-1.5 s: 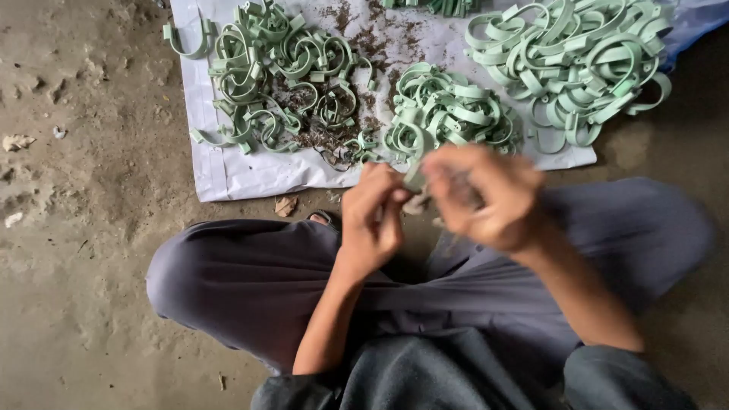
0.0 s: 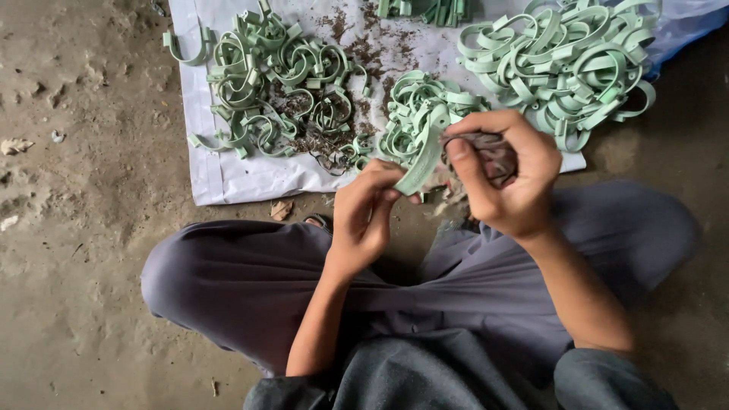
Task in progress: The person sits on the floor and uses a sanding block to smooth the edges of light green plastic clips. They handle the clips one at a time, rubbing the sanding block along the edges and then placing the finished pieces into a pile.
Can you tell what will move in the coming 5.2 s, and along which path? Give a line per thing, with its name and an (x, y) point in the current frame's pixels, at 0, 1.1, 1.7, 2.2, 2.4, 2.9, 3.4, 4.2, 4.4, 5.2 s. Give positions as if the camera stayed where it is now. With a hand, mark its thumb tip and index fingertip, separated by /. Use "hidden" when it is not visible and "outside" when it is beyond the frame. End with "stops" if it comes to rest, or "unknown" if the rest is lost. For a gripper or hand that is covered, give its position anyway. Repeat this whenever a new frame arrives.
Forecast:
light green plastic clip: (424, 162) (427, 183) (405, 161) (392, 128) (387, 126) (396, 133) (397, 129) (398, 128) (398, 133) (403, 141)
brown sanding cloth: (484, 163) (483, 196) (486, 176) (435, 200) (432, 196) (438, 168) (437, 170) (432, 171) (420, 190) (428, 167)
left hand: (396, 187)/(412, 183) (412, 223)/(412, 210) (383, 168)/(372, 153) (395, 182)/(411, 182) (392, 178)/(401, 165) (398, 175)/(398, 167) (398, 172)/(397, 164) (382, 166)/(394, 172) (391, 175)/(396, 185) (389, 183)/(398, 194)
right hand: (453, 139)/(454, 133) (452, 183)/(449, 180) (454, 166)/(455, 151) (386, 183)/(382, 176) (386, 176)/(381, 171) (410, 159)/(409, 152) (413, 157)/(395, 143) (402, 152)/(385, 140) (414, 152)/(394, 135) (412, 154)/(412, 119)

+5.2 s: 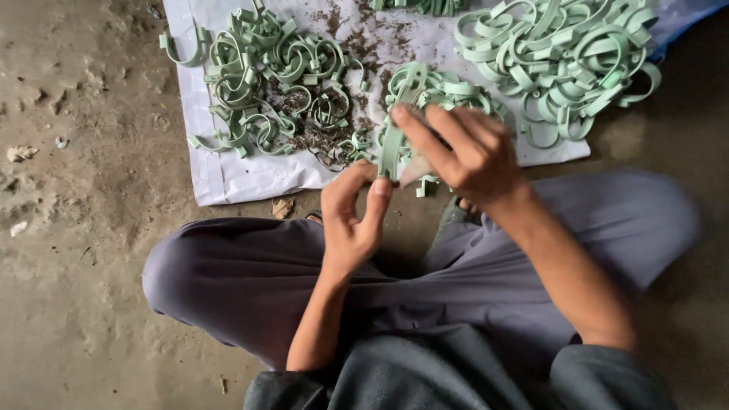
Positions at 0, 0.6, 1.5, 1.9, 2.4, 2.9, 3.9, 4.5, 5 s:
light green plastic clip: (394, 134) (395, 133) (388, 153) (407, 177) (387, 165) (334, 154) (379, 166) (342, 174) (348, 156)
brown sanding cloth: (421, 159) (416, 161) (428, 195) (468, 137) (445, 170) (451, 171) (448, 143) (434, 167) (398, 197)
left hand: (381, 177)/(392, 187) (401, 185)/(383, 163) (374, 177)/(391, 191) (363, 200)/(370, 187) (387, 189)/(343, 177) (380, 172)/(386, 170) (365, 179)/(381, 207) (333, 179)/(342, 142) (356, 164)/(354, 151)
right hand: (406, 147)/(404, 111) (406, 151)/(392, 148) (406, 165)/(379, 156) (473, 94)/(464, 72) (430, 132)/(430, 139) (433, 156)/(423, 140) (443, 115)/(433, 100) (419, 149)/(402, 135) (362, 202)/(367, 193)

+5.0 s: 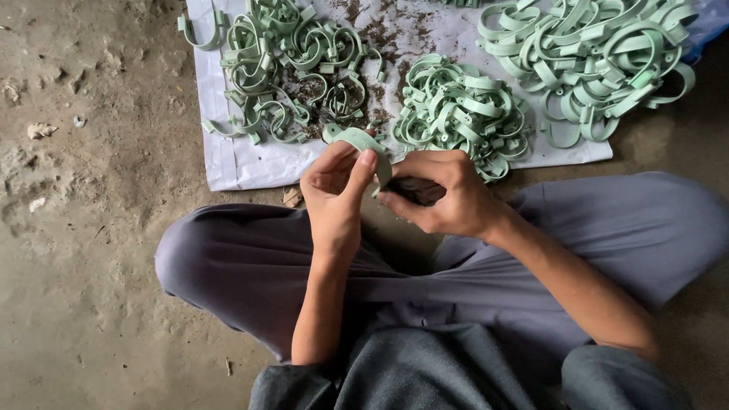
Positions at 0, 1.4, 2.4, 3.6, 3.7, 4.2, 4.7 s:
light green plastic clip: (367, 145) (408, 140) (381, 137) (385, 154) (385, 153) (354, 137) (424, 164)
brown sanding cloth: (417, 189) (438, 172) (450, 178) (432, 140) (435, 136) (451, 184) (487, 195)
left hand: (374, 154)/(372, 140) (409, 177)/(404, 168) (381, 172)/(397, 173) (397, 180)/(395, 173) (397, 179)/(394, 174) (398, 168)/(408, 158) (412, 172)/(429, 163)
right hand: (379, 193)/(385, 184) (444, 136)/(428, 120) (437, 174)/(446, 149) (409, 156)/(401, 154) (422, 154)/(415, 150) (463, 112)/(451, 95) (433, 171)/(444, 168)

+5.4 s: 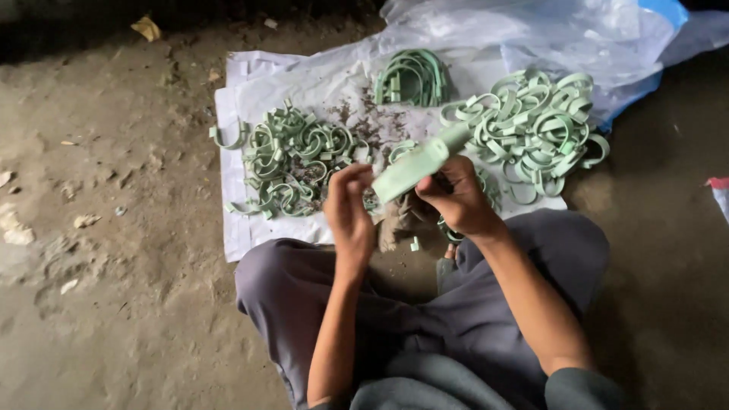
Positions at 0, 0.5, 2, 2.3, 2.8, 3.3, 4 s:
light green plastic clip: (416, 165) (456, 173) hidden hidden hidden hidden hidden
brown sanding cloth: (410, 207) (455, 192) (396, 162) (418, 161) (421, 199) (419, 193) (400, 181)
left hand: (349, 181)/(365, 170) (454, 191)/(436, 178) (406, 189)/(398, 166) (412, 198)/(387, 191) (415, 225)/(399, 202) (377, 202)/(347, 162) (371, 191)/(372, 176)
right hand: (416, 173)/(407, 183) (438, 171)/(431, 160) (436, 160)/(422, 158) (461, 162)/(466, 159) (446, 175)/(455, 156) (463, 169)/(472, 151) (434, 183)/(429, 176)

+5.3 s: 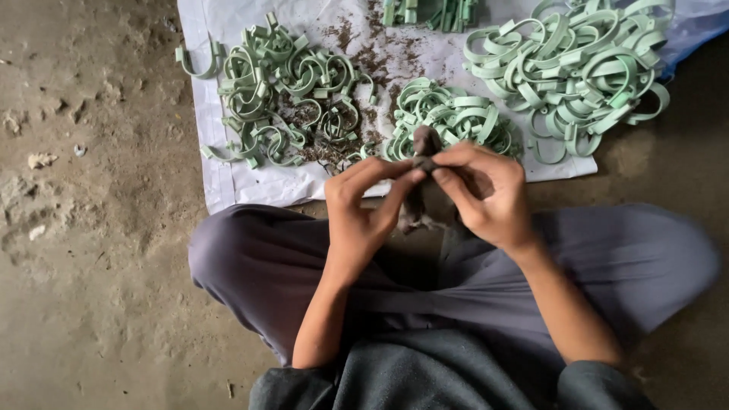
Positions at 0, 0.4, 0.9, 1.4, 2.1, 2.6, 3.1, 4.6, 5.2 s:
brown sanding cloth: (424, 177) (407, 190) (413, 169) (413, 196) (423, 207) (415, 188) (400, 178) (410, 192) (448, 209)
light green plastic clip: (229, 156) (229, 156) (229, 156) (229, 156) (229, 156) (229, 156) (229, 156) (239, 159) (175, 100)
left hand: (423, 174)/(416, 169) (414, 179)/(396, 160) (395, 168)/(406, 181) (399, 171)/(398, 179) (412, 184)/(410, 182) (423, 177)/(413, 166) (415, 170)/(405, 165) (234, 170)/(235, 167) (182, 95)/(164, 77)
right hand: (433, 173)/(431, 163) (425, 171)/(440, 168) (413, 186)/(439, 195) (423, 195)/(434, 180) (443, 197)/(432, 197) (436, 182)/(426, 173) (437, 172)/(434, 167) (456, 159)/(467, 167) (476, 158)/(479, 164)

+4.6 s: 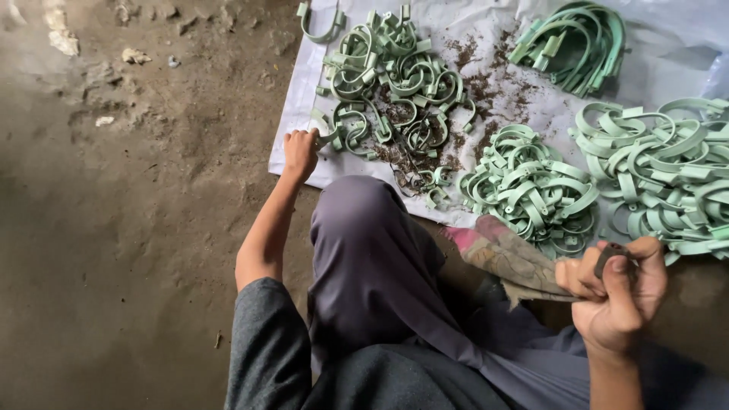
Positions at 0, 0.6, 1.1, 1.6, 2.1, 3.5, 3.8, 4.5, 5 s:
brown sanding cloth: (535, 264) (575, 302) (606, 304) (587, 285) (565, 313) (586, 292) (588, 295) (599, 297) (589, 287)
light green plastic clip: (326, 137) (333, 69) (531, 208) (654, 198) (599, 193) (558, 192) (564, 202) (571, 216) (570, 215)
left hand: (311, 142)/(314, 140) (333, 69)/(323, 45) (513, 265)/(494, 196) (593, 299)/(587, 238) (558, 274)/(548, 233) (528, 273)/(537, 250) (535, 287)/(543, 265) (544, 280)/(544, 276) (539, 275)/(539, 278)
right hand: (612, 259)/(617, 270) (638, 269)/(636, 275) (616, 254)/(618, 251) (602, 245)/(602, 241) (581, 255)/(582, 240) (580, 255)/(575, 249) (584, 260)/(576, 253) (576, 266)/(570, 258) (569, 255)/(562, 245)

